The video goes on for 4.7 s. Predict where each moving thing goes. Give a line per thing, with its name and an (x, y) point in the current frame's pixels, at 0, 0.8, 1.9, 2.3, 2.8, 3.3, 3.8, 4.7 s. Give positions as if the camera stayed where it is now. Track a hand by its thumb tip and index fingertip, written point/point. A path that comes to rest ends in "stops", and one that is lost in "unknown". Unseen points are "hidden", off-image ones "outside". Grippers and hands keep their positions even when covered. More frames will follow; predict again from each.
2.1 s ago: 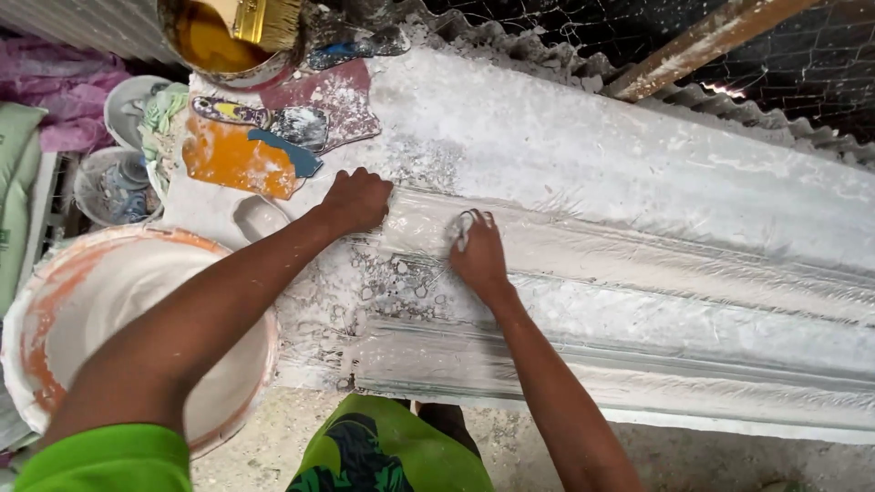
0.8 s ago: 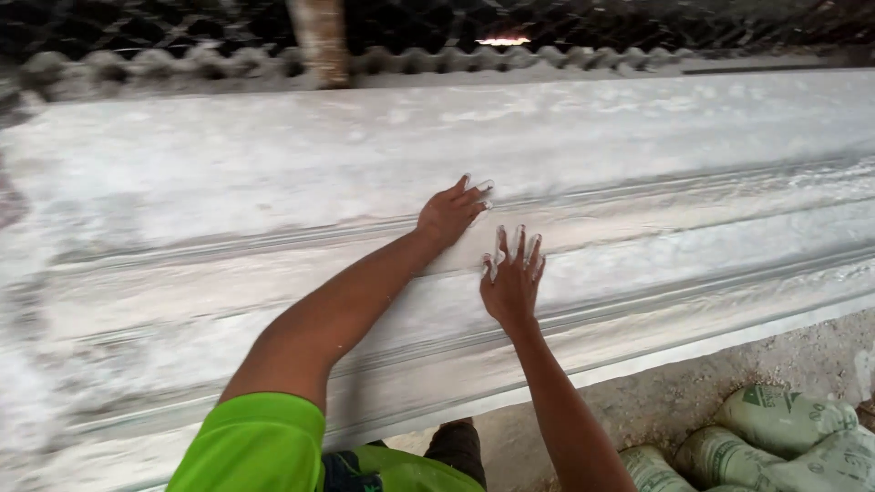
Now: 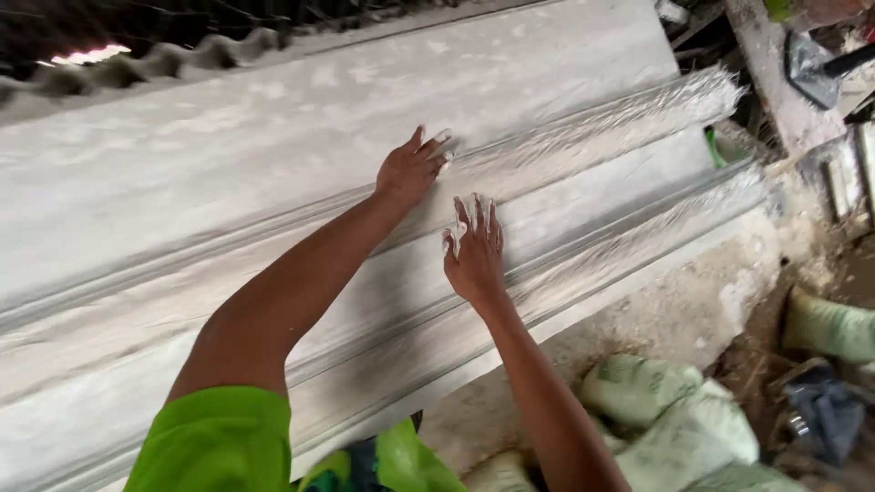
left hand: (427, 188)/(440, 175) (659, 78)/(645, 73) (685, 125)/(682, 119) (685, 129)/(675, 125) (713, 143)/(703, 128) (718, 143)/(693, 141) (653, 174)/(629, 165) (294, 300)/(277, 298)
right hand: (447, 243)/(457, 206) (724, 119)/(727, 107) (721, 99)/(708, 85) (690, 122)/(678, 101) (700, 115)/(681, 101) (708, 124)/(688, 99) (633, 146)/(609, 134) (289, 274)/(227, 264)

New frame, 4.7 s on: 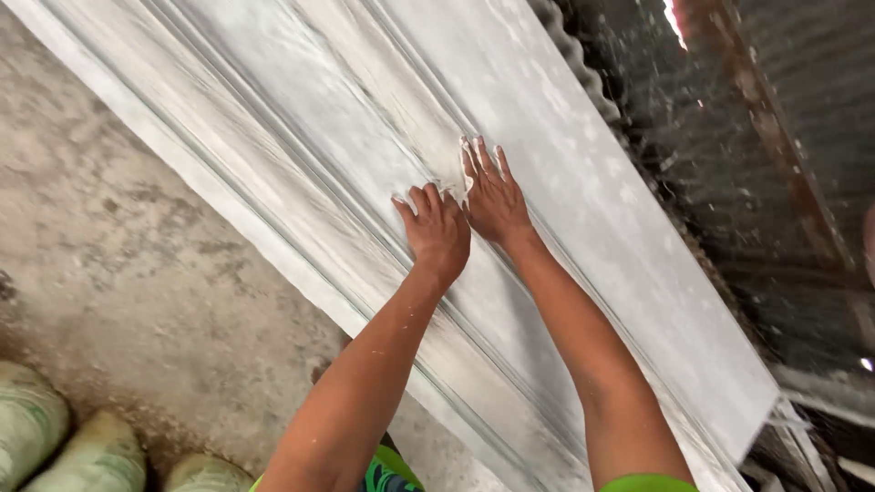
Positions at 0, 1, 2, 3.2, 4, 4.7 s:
left hand: (455, 215)/(443, 201) outside outside (415, 321)/(404, 282) outside/(658, 479) outside
right hand: (463, 203)/(461, 151) outside outside (573, 321)/(593, 293) outside (689, 466)/(697, 441)

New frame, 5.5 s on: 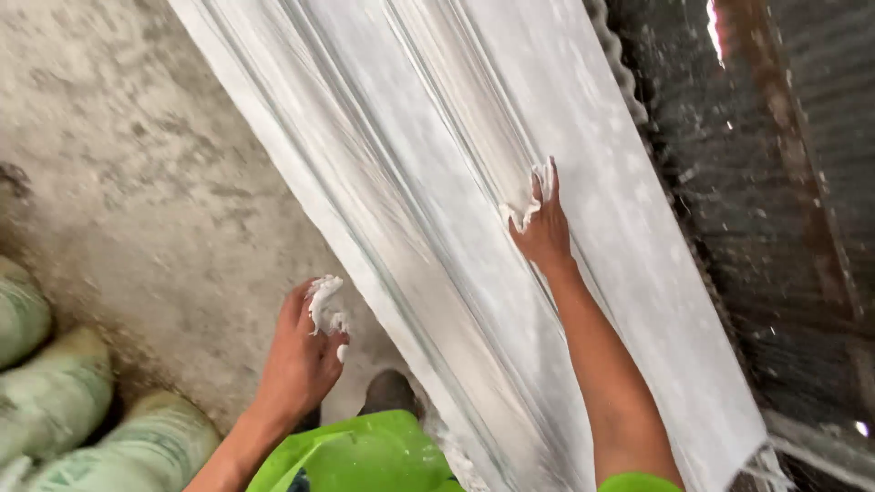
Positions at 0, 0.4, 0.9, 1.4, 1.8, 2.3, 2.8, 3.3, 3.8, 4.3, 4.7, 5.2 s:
left hand: (337, 333)/(334, 285) (85, 45)/outside outside outside outside outside outside outside outside (164, 138)/(154, 96) (279, 353)/(272, 311) outside
right hand: (507, 218)/(526, 187) outside outside outside outside outside outside outside outside (345, 170)/(384, 146) (457, 360)/(486, 331) outside

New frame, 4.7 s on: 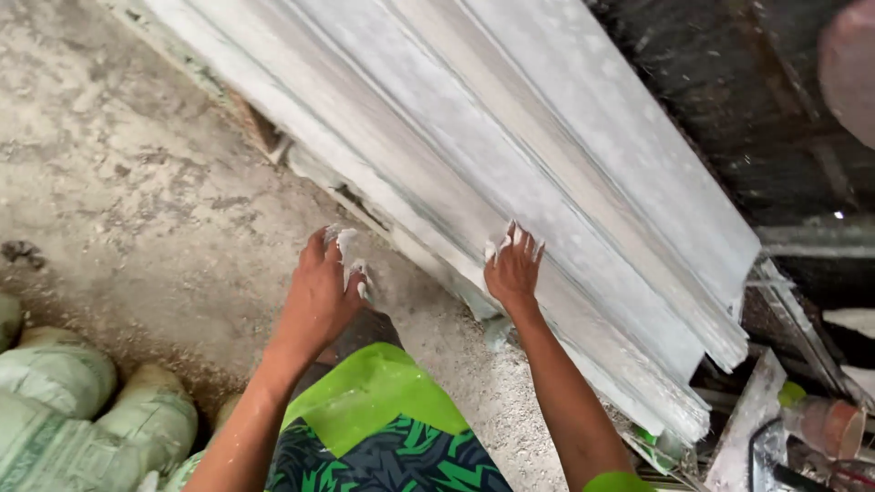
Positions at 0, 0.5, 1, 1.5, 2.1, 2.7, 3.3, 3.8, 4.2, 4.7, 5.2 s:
left hand: (358, 275)/(339, 244) (546, 378)/(543, 350) (600, 423)/(592, 393) (595, 423)/(580, 398) (426, 342)/(411, 312) (4, 95)/outside outside outside outside outside outside
right hand: (496, 253)/(513, 221) (633, 380)/(646, 349) (709, 425)/(701, 423) (665, 403)/(674, 374) (485, 253)/(506, 217) outside outside outside outside outside outside

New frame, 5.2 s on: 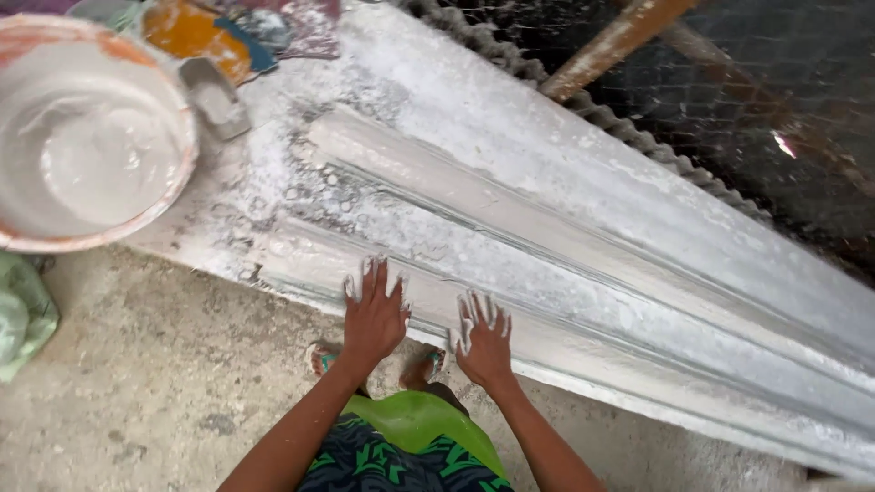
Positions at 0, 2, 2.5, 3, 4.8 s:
right hand: (462, 332)/(459, 298) outside outside outside unknown

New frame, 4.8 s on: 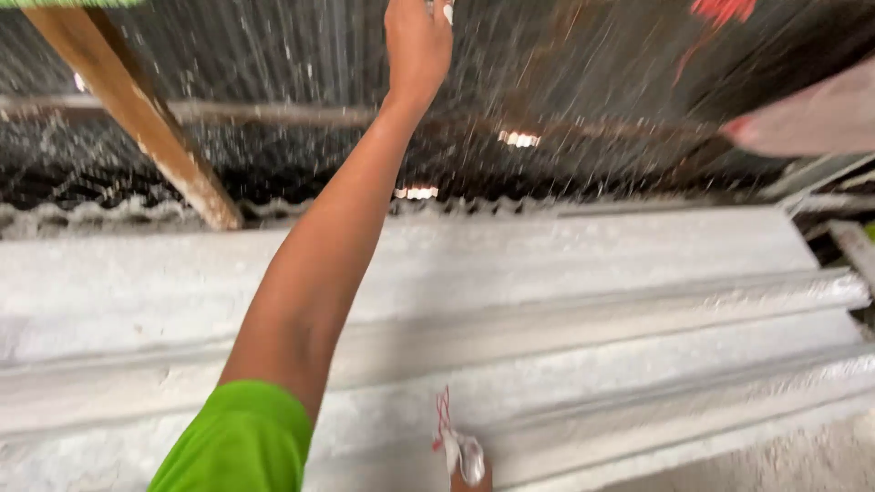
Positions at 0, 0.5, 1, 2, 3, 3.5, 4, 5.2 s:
red string loop: hidden (321, 448) outside outside stops
red string loop: hidden (314, 457) outside outside hidden hidden outside hidden
left hand: (435, 5)/outside outside/(307, 477) outside outside outside outside outside outside

